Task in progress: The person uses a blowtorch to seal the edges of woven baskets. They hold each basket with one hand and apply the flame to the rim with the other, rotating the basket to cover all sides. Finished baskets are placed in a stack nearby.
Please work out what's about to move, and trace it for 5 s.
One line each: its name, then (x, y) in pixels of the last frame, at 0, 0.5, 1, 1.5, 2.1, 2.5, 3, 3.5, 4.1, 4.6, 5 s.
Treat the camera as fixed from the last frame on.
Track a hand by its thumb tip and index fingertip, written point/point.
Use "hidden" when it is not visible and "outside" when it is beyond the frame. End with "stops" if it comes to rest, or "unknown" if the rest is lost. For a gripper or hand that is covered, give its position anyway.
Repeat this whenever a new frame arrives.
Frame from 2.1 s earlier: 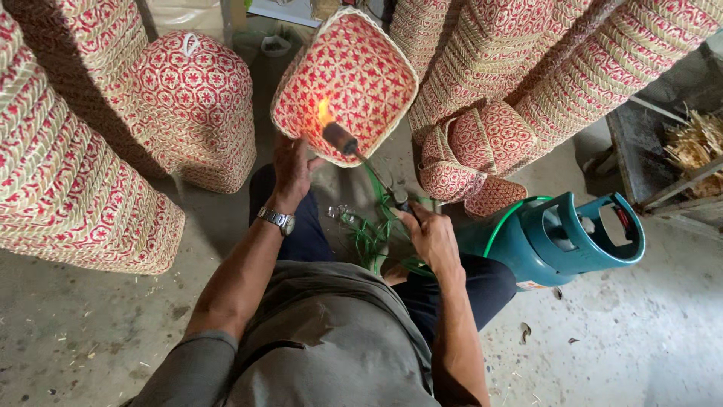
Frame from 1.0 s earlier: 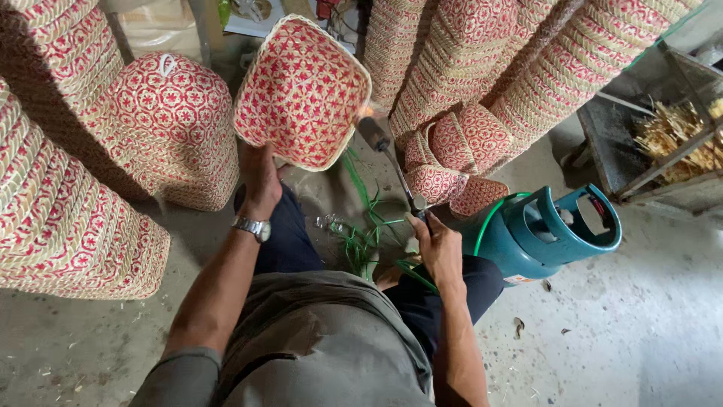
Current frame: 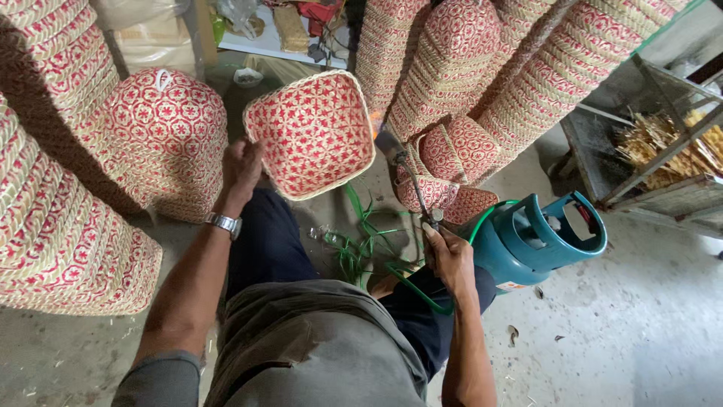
gas blowtorch: (412, 181) (403, 163) (354, 171) (454, 150) (442, 147) (415, 151) (407, 176) (376, 182) (369, 163) (382, 136) (389, 144)
red patterned woven basket: (311, 133) (317, 140) (348, 152) (350, 163) (364, 177) (322, 166) (281, 116) (253, 102) (230, 96) (163, 65) (148, 76)
left hand: (265, 139)/(263, 152) (271, 144)/(267, 158) (296, 150)/(297, 164) (295, 169)/(304, 177) (362, 253)/(363, 223) (278, 168)/(283, 170) (207, 121)/(226, 121) (201, 135)/(221, 126) (157, 110)/(183, 102) (136, 109)/(156, 96) (126, 117)/(145, 107)
right hand: (429, 227)/(425, 244) (418, 217)/(415, 237) (387, 221)/(389, 218) (426, 202)/(430, 220) (421, 200)/(425, 213) (424, 206)/(423, 227) (436, 226)/(435, 251) (407, 227)/(413, 249) (398, 195)/(404, 220) (407, 183)/(407, 206) (406, 187)/(403, 210)

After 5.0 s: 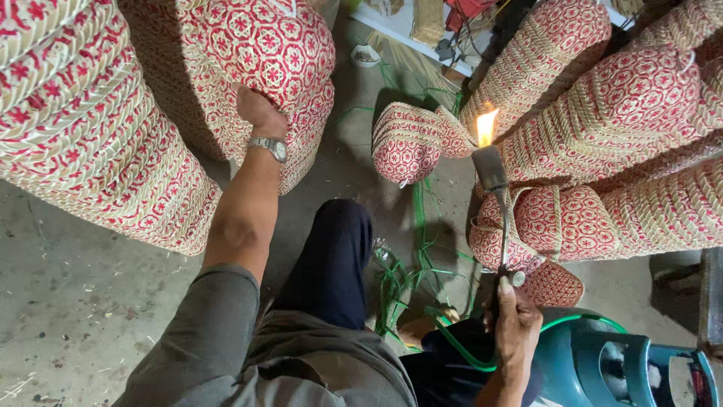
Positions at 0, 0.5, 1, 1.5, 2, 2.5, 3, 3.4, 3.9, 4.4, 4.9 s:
gas blowtorch: (503, 220) (479, 217) (479, 217) (500, 219) (539, 222) (542, 209) (558, 205) (549, 197) stops
red patterned woven basket: (269, 47) (280, 71) (284, 80) (278, 79) (288, 77) hidden hidden hidden hidden hidden hidden
short stack of nested woven baskets: (540, 226) (540, 226) (540, 226) (540, 226) (540, 226) (540, 226) (540, 226) (540, 226) (546, 205) (535, 203) (473, 209)
left hand: (234, 86)/(255, 78) (246, 97)/(257, 100) (312, 104)/(262, 49) (294, 107)/(250, 51) (288, 109)/(248, 68) (413, 234)/(419, 214) (451, 248)/(453, 230) (494, 236)/(507, 215) (494, 231)/(512, 207) (489, 225)/(499, 217) (445, 242)/(461, 225)
right hand: (504, 282)/(488, 302) (484, 275)/(472, 299) (485, 276)/(472, 296) (498, 276)/(483, 295) (513, 274)/(506, 285) (515, 253)/(512, 266) (536, 248)/(534, 253) (537, 238)/(539, 250) (541, 233)/(542, 234) (541, 232)/(542, 231) (535, 237)/(537, 246)

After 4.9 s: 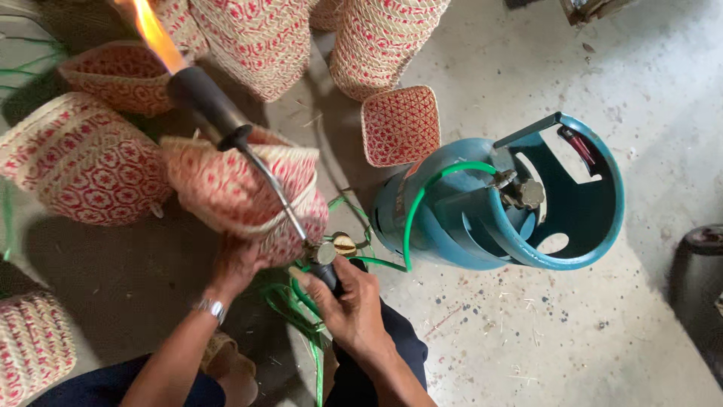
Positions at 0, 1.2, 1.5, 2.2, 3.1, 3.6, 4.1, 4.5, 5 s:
gas blowtorch: (265, 175) (312, 182) (327, 180) (245, 351) outside outside outside outside outside
red patterned woven basket: (239, 175) (170, 191) (155, 203) outside outside outside outside outside outside
short stack of nested woven baskets: (254, 198) (251, 226) stops
left hand: (269, 261)/(265, 225) (195, 195)/(180, 162) (179, 226)/(166, 225) outside outside outside outside outside outside
right hand: (302, 278)/(319, 282) (330, 279)/(336, 279) (345, 272)/(348, 262) (332, 401)/outside outside outside outside outside outside

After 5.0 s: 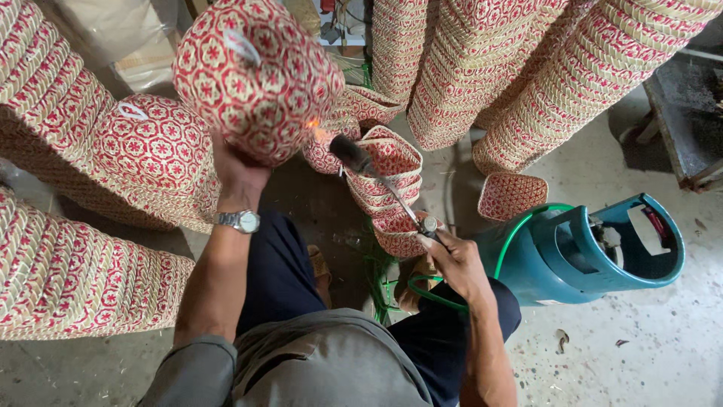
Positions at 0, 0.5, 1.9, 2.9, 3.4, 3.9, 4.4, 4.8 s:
gas blowtorch: (391, 190) (386, 192) (418, 168) (406, 163) (409, 155) (386, 168) (402, 166) (376, 172)
red patterned woven basket: (258, 79) (268, 88) (271, 81) (283, 115) (291, 118) (315, 118) (308, 115) (295, 113)
left hand: (212, 126)/(241, 103) (229, 136)/(252, 114) (207, 110)/(231, 96) (239, 107)/(233, 122) (254, 116)/(247, 134) (270, 128)/(277, 142) (273, 132)/(283, 131) (280, 131)/(289, 126)
right hand: (425, 240)/(425, 244) (412, 242)/(418, 252) (444, 223)/(447, 240) (446, 209)/(450, 228) (445, 200)/(450, 217) (426, 215)/(428, 208) (425, 214)/(427, 213) (409, 219)/(411, 209)

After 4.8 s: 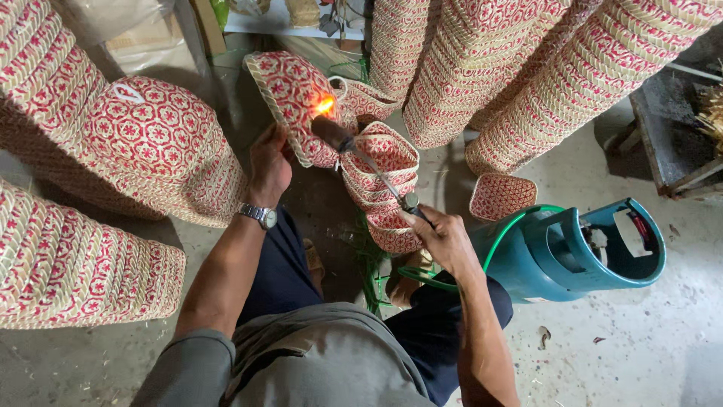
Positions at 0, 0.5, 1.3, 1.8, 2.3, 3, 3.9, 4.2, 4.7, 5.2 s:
gas blowtorch: (376, 170) (384, 178) (413, 169) (413, 154) (425, 182) (390, 177) (422, 156) (424, 165) (435, 149) (430, 123)
red patterned woven basket: (296, 107) (273, 101) (294, 107) (292, 112) (280, 82) (315, 98) (296, 66) (312, 76) (320, 94) (335, 114)
left hand: (280, 124)/(289, 120) (251, 119)/(259, 107) (236, 114)/(247, 112) (231, 104)/(241, 102) (217, 108)/(237, 93) (281, 115)/(289, 124) (290, 149)/(297, 133) (297, 158)/(303, 143) (299, 170)/(310, 152) (309, 186)/(320, 171)
right hand: (407, 217)/(409, 208) (408, 224)/(410, 218) (444, 217)/(442, 232) (458, 202)/(463, 225) (456, 223)/(455, 243) (432, 225)/(432, 237) (449, 211)/(456, 206) (450, 209)/(457, 200) (454, 193)/(464, 197) (452, 168)/(460, 181)

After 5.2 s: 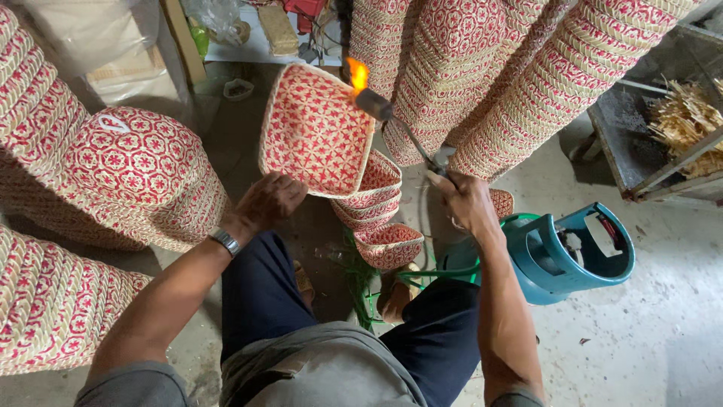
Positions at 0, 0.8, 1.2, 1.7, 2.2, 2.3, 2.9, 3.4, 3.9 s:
gas blowtorch: (409, 136) (372, 140) (460, 155) (478, 166) (496, 170) (496, 171) (502, 166) (478, 170) (454, 167)
red patterned woven basket: (317, 130) (338, 146) (366, 176) (378, 200) (386, 205) (386, 205) (387, 207) (383, 227) (364, 238)
left hand: (295, 200)/(305, 186) (318, 215)/(328, 200) (357, 242)/(364, 223) (382, 256)/(382, 213) (388, 256)/(385, 207) (388, 254)/(384, 204) (350, 236)/(340, 182) (344, 197)/(339, 172) (325, 219)/(318, 224)
right hand: (432, 178)/(441, 190) (399, 194)/(406, 195) (419, 204)/(424, 223) (441, 216)/(442, 234) (453, 221)/(453, 235) (454, 221)/(455, 236) (456, 226)/(457, 235) (449, 233)/(455, 242) (445, 225)/(452, 227)

